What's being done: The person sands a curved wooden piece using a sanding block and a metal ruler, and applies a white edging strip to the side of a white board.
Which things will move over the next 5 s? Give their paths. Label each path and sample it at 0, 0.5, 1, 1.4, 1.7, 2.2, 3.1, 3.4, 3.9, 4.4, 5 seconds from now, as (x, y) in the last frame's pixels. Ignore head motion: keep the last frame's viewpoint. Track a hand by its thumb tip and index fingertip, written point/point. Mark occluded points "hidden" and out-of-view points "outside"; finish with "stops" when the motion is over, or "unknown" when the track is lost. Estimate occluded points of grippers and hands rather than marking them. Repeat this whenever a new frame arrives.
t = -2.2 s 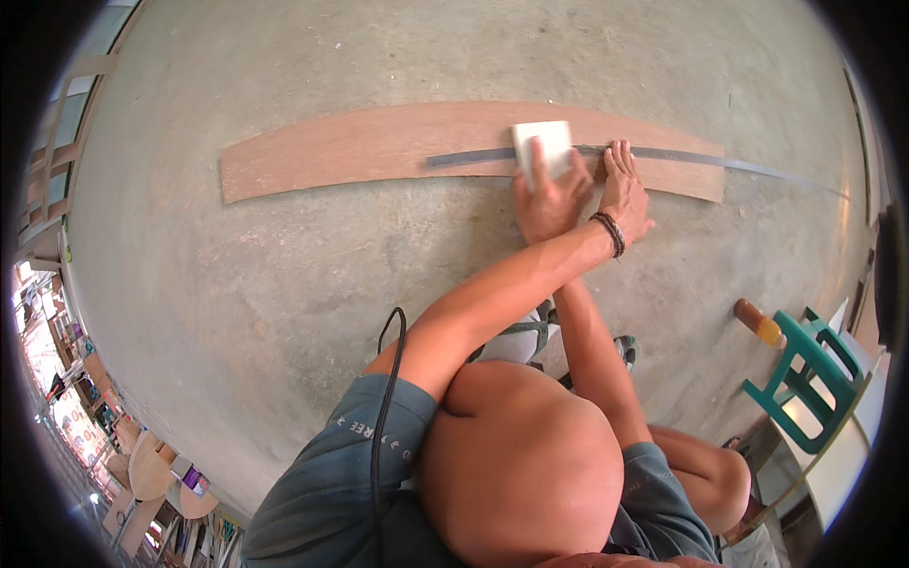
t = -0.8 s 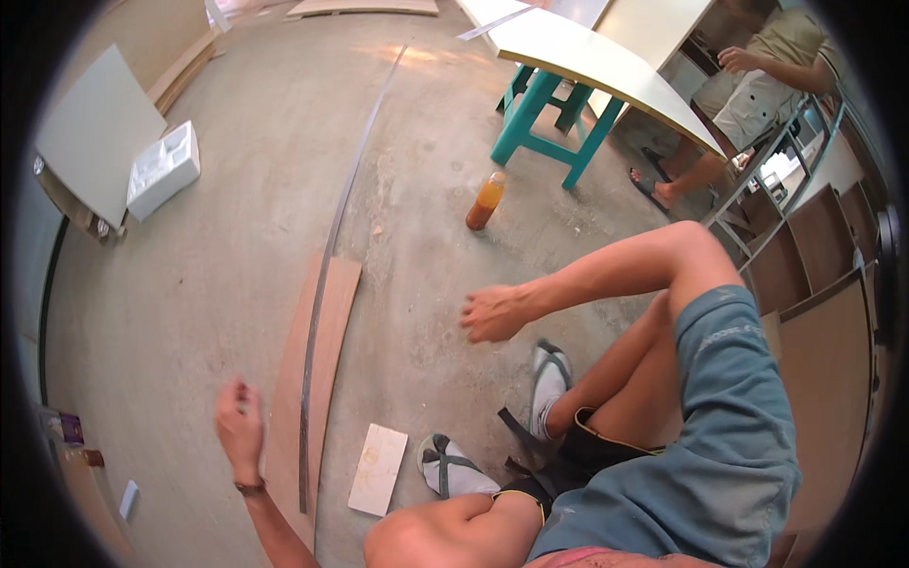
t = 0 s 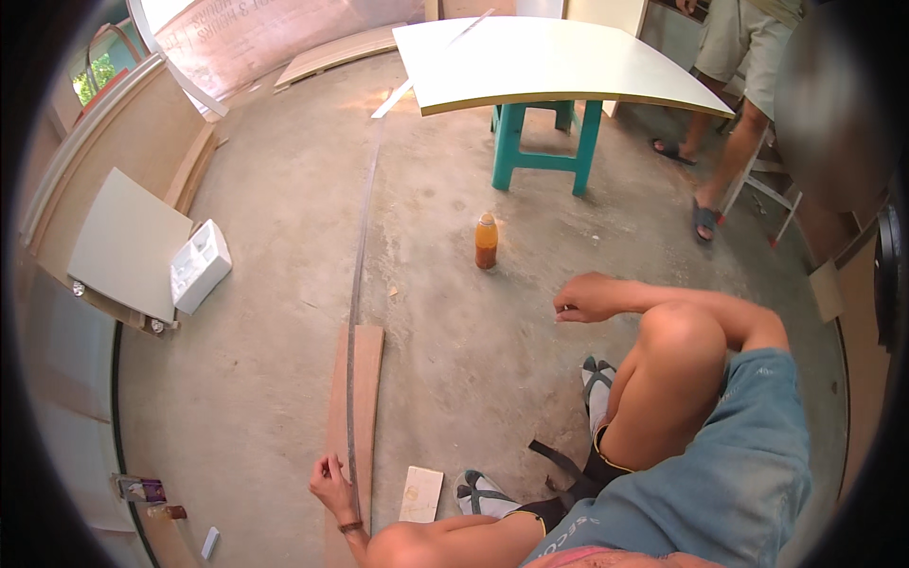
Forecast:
white edging strip with brown back: (426, 62) (426, 62) (322, 84) (387, 82) (390, 83) (398, 72) hidden hidden hidden hidden hidden
left hand: (332, 454)/(333, 461) (360, 137)/(312, 143) (381, 100)/(336, 117) (369, 109)/(334, 124) (368, 111)/(337, 123) (351, 102)/(342, 101) (120, 309)/(112, 264) (158, 300)/(159, 262) (422, 144)/(426, 145) (426, 117)/(435, 131) (410, 121)/(428, 132)
right hand: (561, 321)/(567, 316) (643, 260)/(607, 285) (572, 129)/(561, 134) (555, 109)/(546, 114) (557, 115)/(547, 113) (564, 123)/(558, 128) (524, 22)/outside (610, 16)/(610, 17) (685, 163)/(678, 148) (672, 147)/(668, 142) (663, 160)/(659, 154)

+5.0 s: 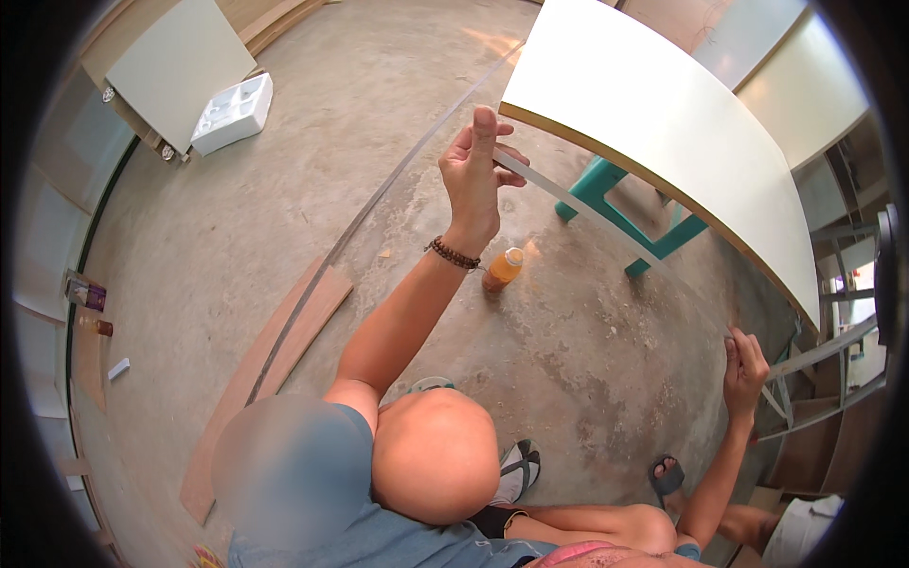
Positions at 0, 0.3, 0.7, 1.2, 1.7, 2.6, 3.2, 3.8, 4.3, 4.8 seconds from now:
left hand: (487, 109)/(508, 131) (507, 115)/(522, 139) (533, 122)/(542, 147) (561, 151)/(561, 158) (526, 160)/(526, 147) (442, 57)/(451, 38) (473, 56)/(465, 36) (416, 47)/(414, 42) (342, 113)/(338, 101) (356, 124)/(365, 119)
right hand: (731, 340)/(732, 330) (731, 338)/(733, 329) (732, 341)/(734, 332) (735, 348)/(738, 342) (740, 342)/(748, 334) (802, 273)/(809, 262) (804, 308)/(799, 321) (809, 323)/(812, 338) stops

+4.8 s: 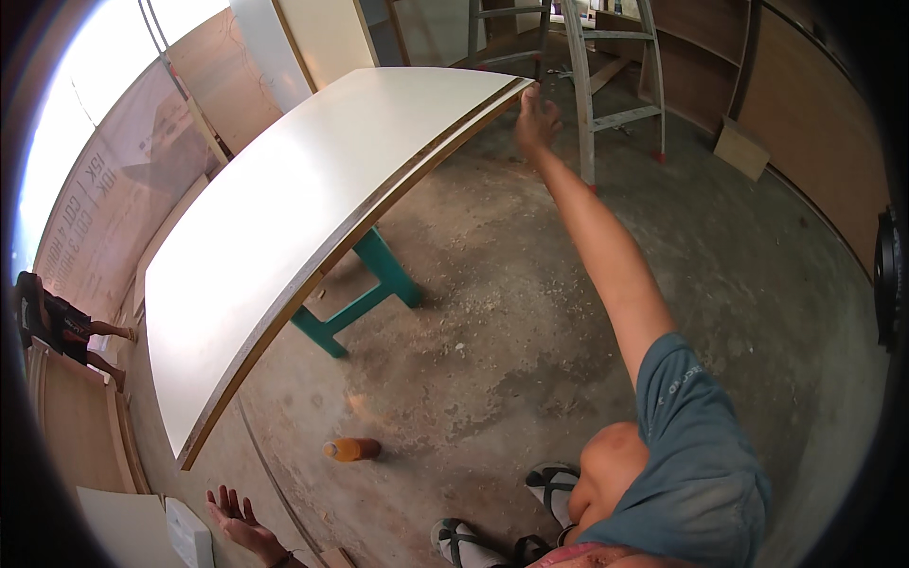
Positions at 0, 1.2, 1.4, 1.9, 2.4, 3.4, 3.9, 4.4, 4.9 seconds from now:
left hand: (206, 505)/(207, 491) (243, 489)/(251, 484) (236, 467)/(235, 457) (233, 473)/(253, 470) (237, 468)/(243, 459) (180, 460)/(180, 440) (196, 510)/(192, 487) (199, 500)/(208, 471) (184, 459)/(194, 435)
right hand: (524, 91)/(539, 86) (473, 294)/(488, 303) (477, 319)/(493, 325) (464, 347)/(477, 349) (458, 359)/(451, 352) (453, 378)/(449, 373) (344, 268)/(311, 254) (397, 296)/(365, 302) (458, 302)/(430, 309)

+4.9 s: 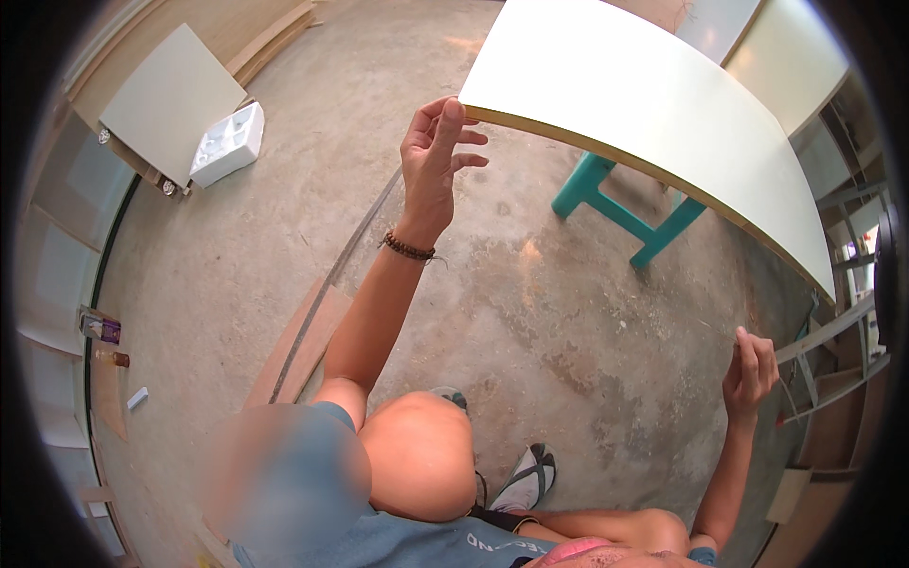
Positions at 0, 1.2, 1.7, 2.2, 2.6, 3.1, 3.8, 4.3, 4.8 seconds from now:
left hand: (446, 101)/(462, 103) (578, 138)/(580, 150) (654, 215)/(641, 200) (646, 189)/(640, 192) (641, 297)/(640, 278) (629, 278)/(613, 283) (480, 327)/(469, 285) (306, 232)/(362, 234) (339, 219)/(392, 215)
right hand: (741, 341)/(742, 327) (728, 335)/(734, 323) (715, 333)/(724, 321) (712, 329)/(722, 319) (703, 338)/(715, 322) (689, 355)/(718, 312) (795, 293)/(828, 307) (809, 297)/(825, 293) (803, 298)/(833, 306)

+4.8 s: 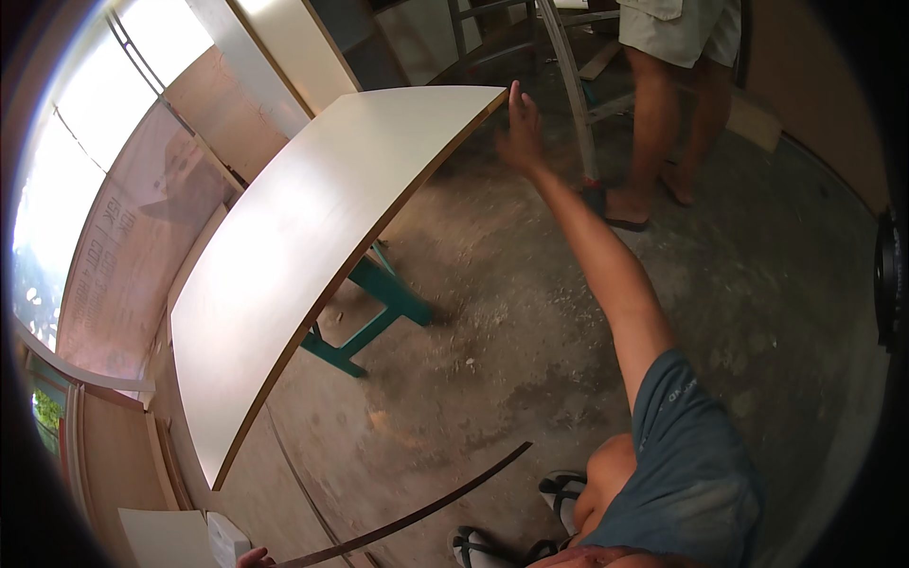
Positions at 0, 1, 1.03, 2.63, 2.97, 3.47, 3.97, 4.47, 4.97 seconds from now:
left hand: outside/(257, 545) outside/(247, 553) outside/(248, 553) (226, 552)/(268, 532) (240, 532)/(274, 516) (230, 516)/(285, 495) (112, 451)/(168, 423) (77, 420)/(92, 386) (83, 458)/(78, 420)
right hand: (500, 131)/(516, 84) (453, 191)/(451, 151) (451, 194)/(446, 156) (460, 280)/(467, 276) (423, 299)/(423, 289) (413, 488)/(380, 450) (383, 445)/(369, 404) (380, 448)/(391, 420) (381, 421)/(367, 390)

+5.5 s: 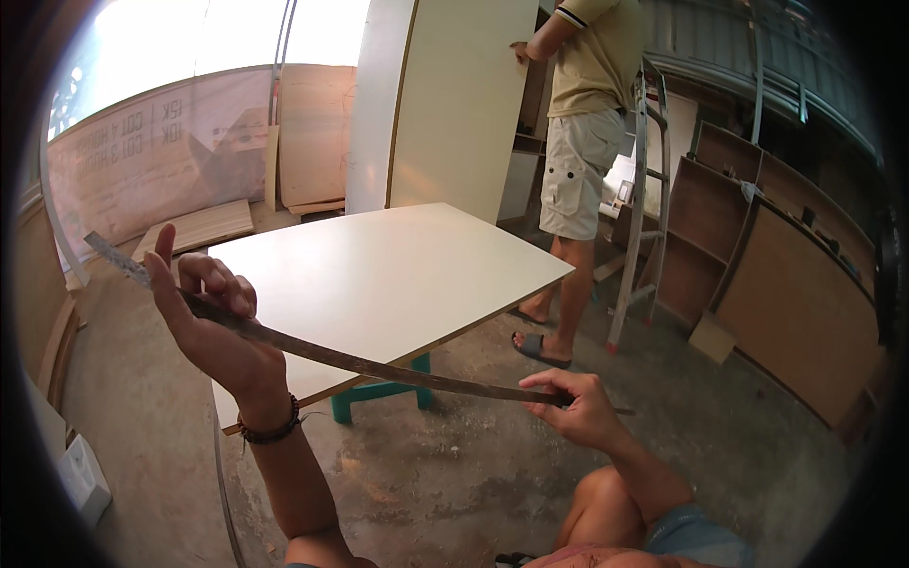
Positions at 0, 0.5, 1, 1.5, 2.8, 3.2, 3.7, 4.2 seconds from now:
left hand: (147, 261)/(179, 222) (141, 275)/(174, 225) (129, 289)/(162, 231) (127, 298)/(149, 247) (122, 298)/(142, 245) (130, 297)/(144, 245) (170, 246)/(181, 216) (182, 242)/(192, 218)
right hand: (527, 407)/(526, 385) (527, 412)/(524, 390) (516, 411)/(515, 394) (516, 411)/(517, 393) (514, 417)/(512, 397) (511, 413)/(512, 398) (510, 396)/(510, 382) (526, 373)/(525, 369)

